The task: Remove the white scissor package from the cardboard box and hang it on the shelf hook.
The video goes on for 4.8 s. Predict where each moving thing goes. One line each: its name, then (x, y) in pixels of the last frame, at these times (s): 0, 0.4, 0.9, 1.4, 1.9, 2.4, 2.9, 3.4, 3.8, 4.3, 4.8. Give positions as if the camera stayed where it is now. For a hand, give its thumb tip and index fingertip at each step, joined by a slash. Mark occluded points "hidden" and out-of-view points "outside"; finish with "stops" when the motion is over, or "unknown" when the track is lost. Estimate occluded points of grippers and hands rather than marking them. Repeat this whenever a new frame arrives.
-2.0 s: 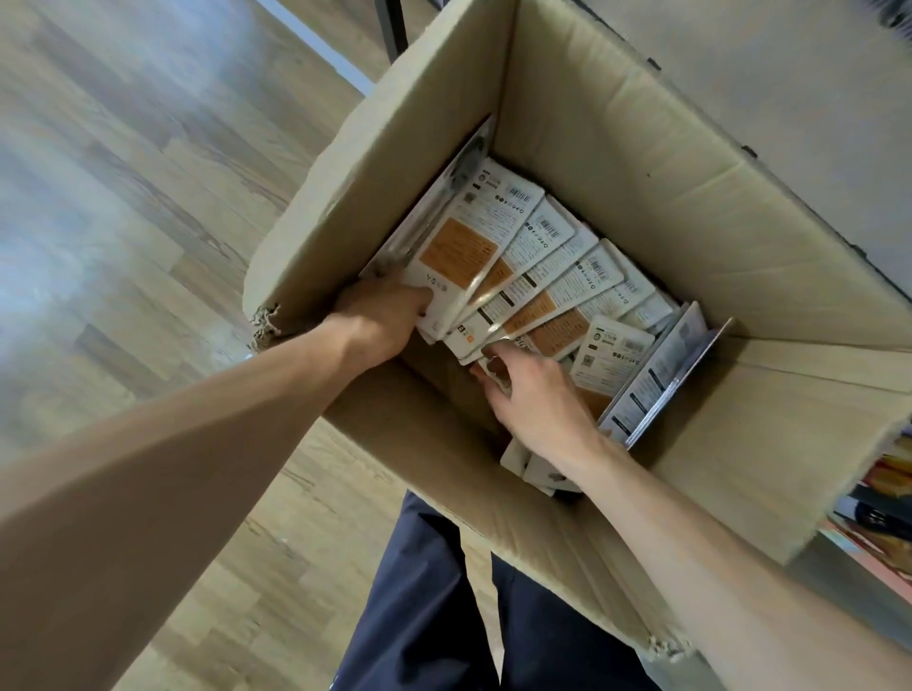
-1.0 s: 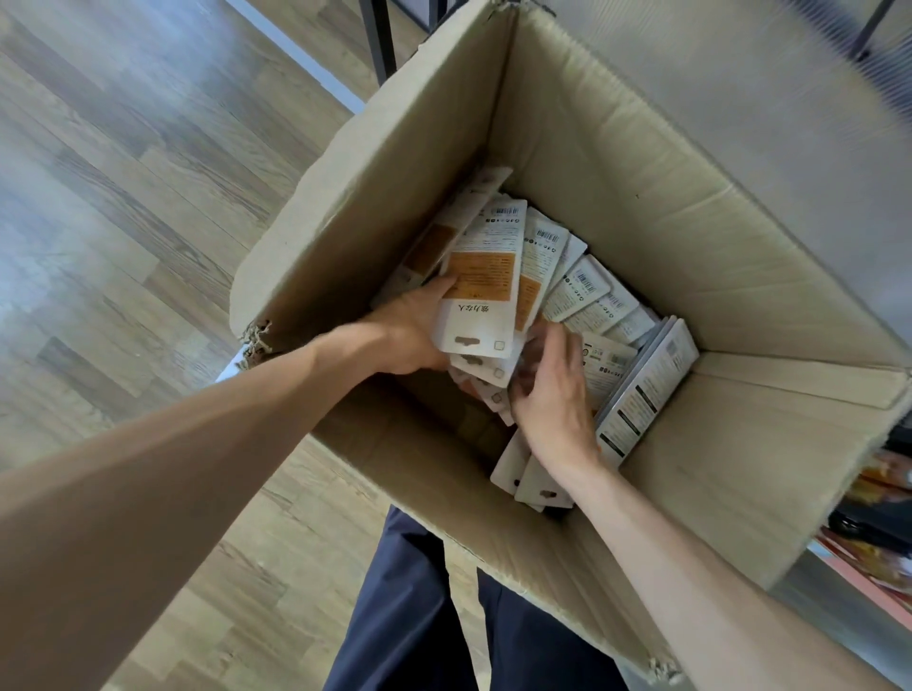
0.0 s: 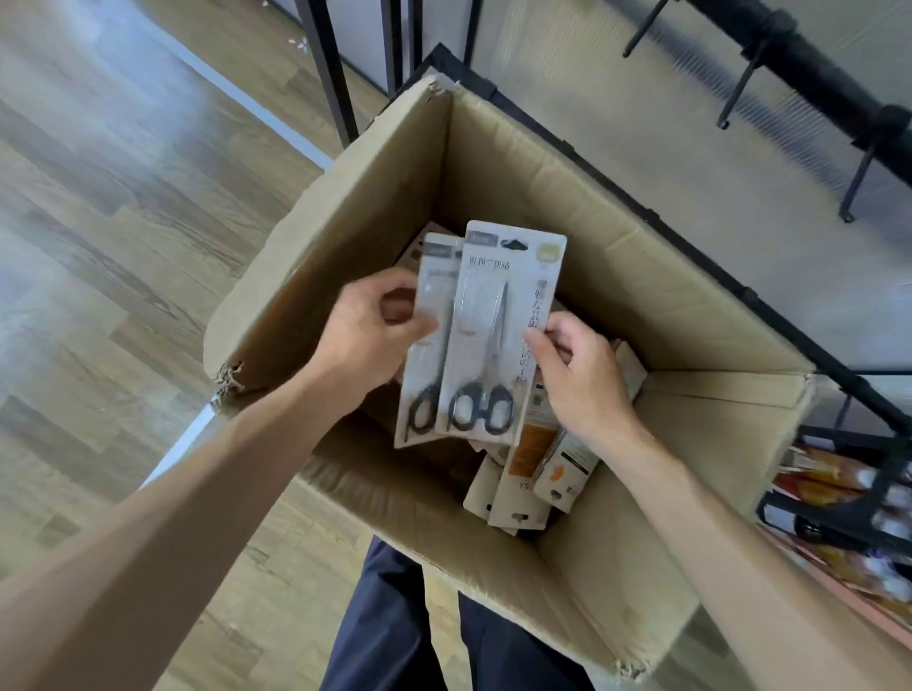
white scissor package: (502, 331) (658, 365) hidden hidden hidden hidden hidden hidden hidden hidden hidden
white scissor package: (432, 339) (416, 320) (821, 457) hidden hidden hidden hidden hidden hidden hidden hidden
left hand: (434, 312)/(439, 290) (341, 285)/(345, 226) unknown
right hand: (532, 330)/(523, 330) (734, 355)/(706, 383) unknown

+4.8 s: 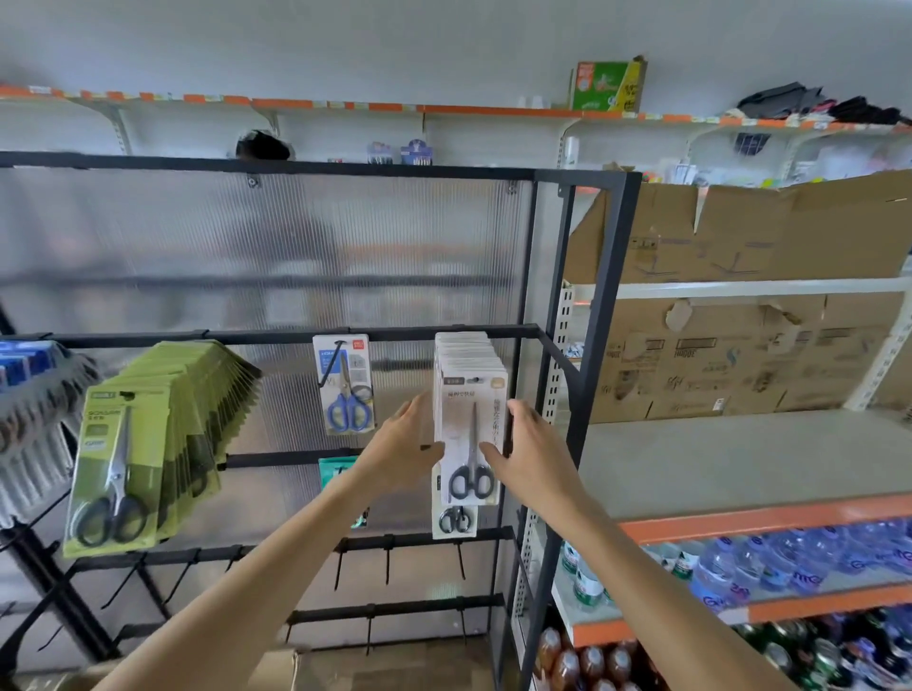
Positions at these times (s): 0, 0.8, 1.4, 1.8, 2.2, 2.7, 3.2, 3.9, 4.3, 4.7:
white and orange scissor package: hidden hidden outside outside outside outside outside (446, 577) (461, 493) (368, 576)
white scissor package: hidden hidden outside outside outside outside outside (350, 606) (376, 538) (249, 625)
left hand: (440, 446)/(429, 388) outside outside outside outside outside outside (352, 547)/(365, 535) (376, 477)/(383, 474) (252, 557)/(269, 545)
right hand: (481, 440)/(504, 408) outside/(235, 684) outside outside outside outside (149, 688)/(147, 689) (468, 573)/(465, 575) (482, 495)/(477, 495) (389, 569)/(385, 568)

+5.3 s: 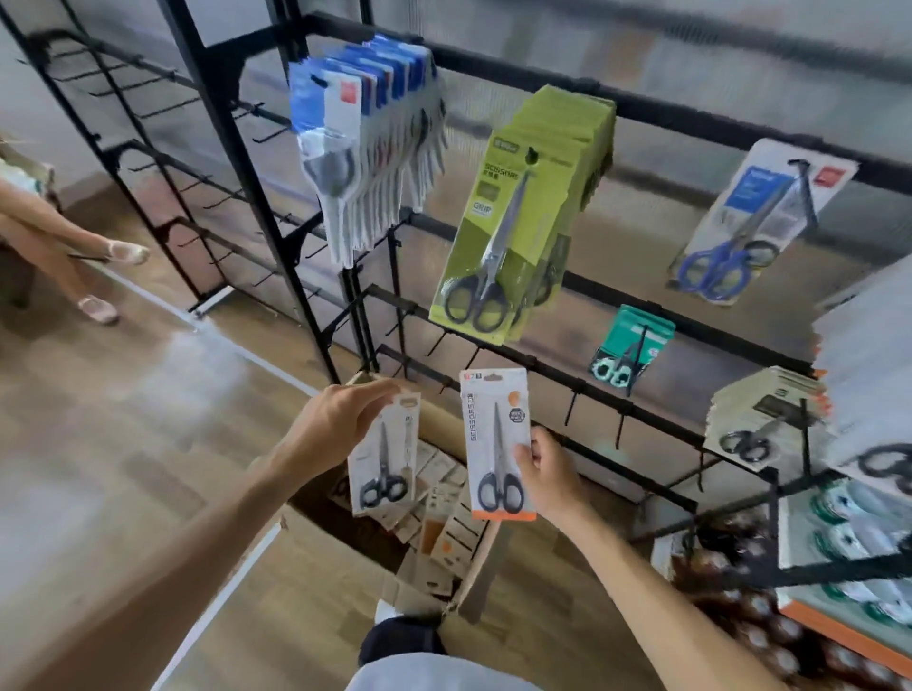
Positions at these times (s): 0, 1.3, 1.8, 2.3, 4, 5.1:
white and orange scissor package: (497, 443) (461, 335) (459, 302) (458, 267) hidden hidden
white scissor package: (385, 453) (407, 423) (424, 420) (419, 415) (533, 316) (533, 316)
left hand: (389, 402)/(403, 390) (377, 350)/(387, 345) (392, 338)/(403, 337) (387, 333)/(398, 330) (367, 406)/(388, 376) (358, 486)/(379, 466)
right hand: (517, 443)/(513, 441) (473, 347)/(483, 352) unknown

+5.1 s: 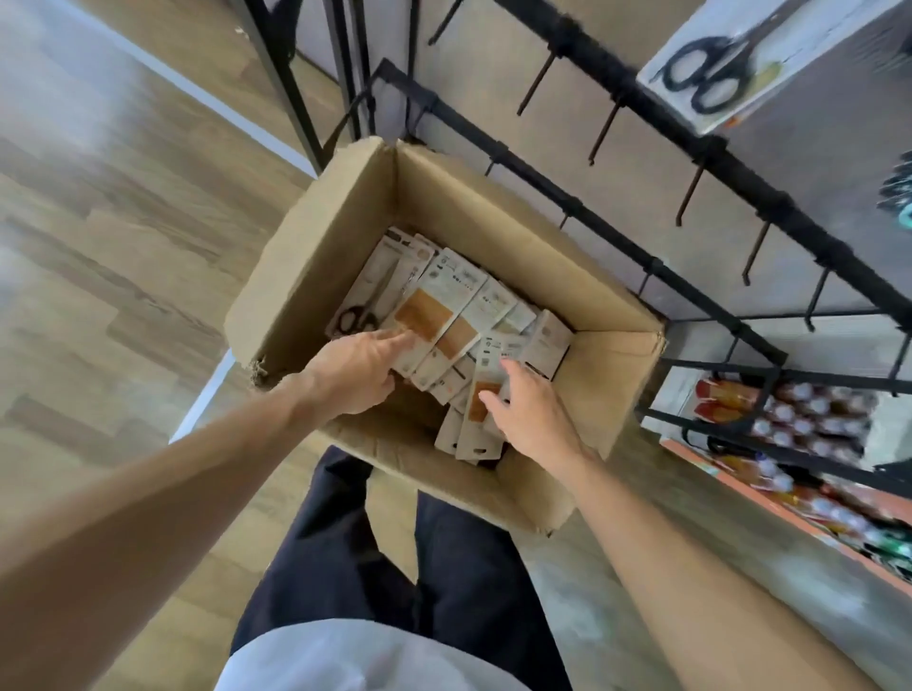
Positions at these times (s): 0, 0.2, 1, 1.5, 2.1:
white scissor package: (435, 306) (435, 306) (435, 306) (423, 333) (367, 279)
white scissor package: (467, 331) (467, 331) (467, 331) (468, 312) (445, 291)
left hand: (389, 364)/(417, 327) (379, 376)/(396, 352) (364, 369)/(382, 350) (363, 383)/(394, 332) (349, 266)/(345, 293)
right hand: (485, 388)/(502, 355) (481, 408)/(494, 380) (447, 393)/(437, 358) (454, 371)/(436, 349) (495, 294)/(486, 292)

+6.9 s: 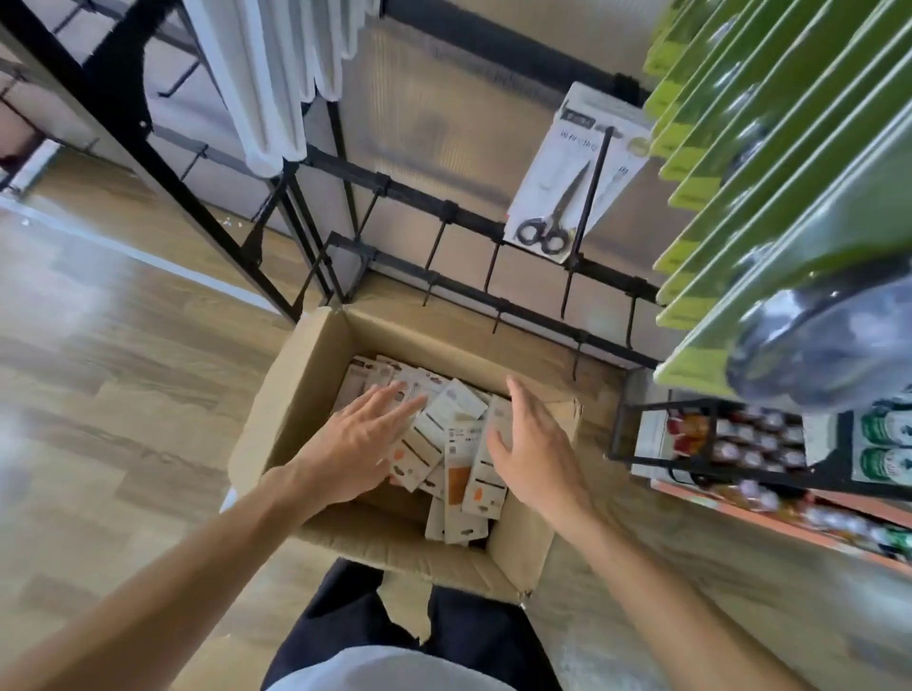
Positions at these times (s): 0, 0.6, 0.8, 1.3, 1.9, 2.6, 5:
white and orange scissor package: (435, 432) (435, 432) (435, 432) (428, 425) (425, 428) (357, 473) (415, 464)
white and orange scissor package: (489, 459) (489, 459) (489, 459) (487, 455) (490, 444) (512, 451) (582, 187)
left hand: (392, 456)/(424, 385) (370, 513)/(398, 464) (369, 504)/(398, 466) (369, 494)/(401, 470) (397, 476)/(409, 460) (339, 452)/(343, 450) (406, 436)/(408, 414)
right hand: (489, 416)/(517, 363) (477, 526)/(477, 504) (474, 514)/(472, 501) (467, 515)/(482, 499) (488, 513)/(492, 476) (561, 458)/(551, 453) (572, 335)/(579, 363)

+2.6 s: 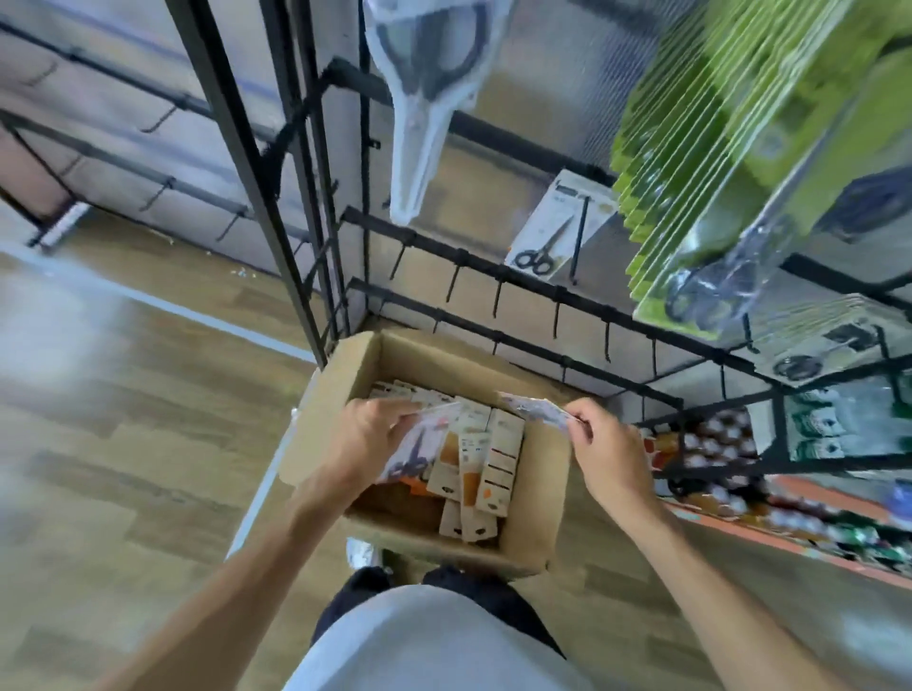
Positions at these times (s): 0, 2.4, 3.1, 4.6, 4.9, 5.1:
white and orange scissor package: (420, 439) (473, 418) (489, 491) hidden (561, 241) (561, 241)
white and orange scissor package: (539, 410) (577, 230) (578, 240) hidden hidden hidden
left hand: (415, 415)/(417, 415) (472, 393)/(468, 383) (488, 469)/(491, 451) (555, 334)/(553, 295) (512, 399)/(518, 354) (465, 474)/(471, 430)
right hand: (572, 417)/(565, 415) (572, 333)/(578, 352) (524, 476)/(517, 468) unknown

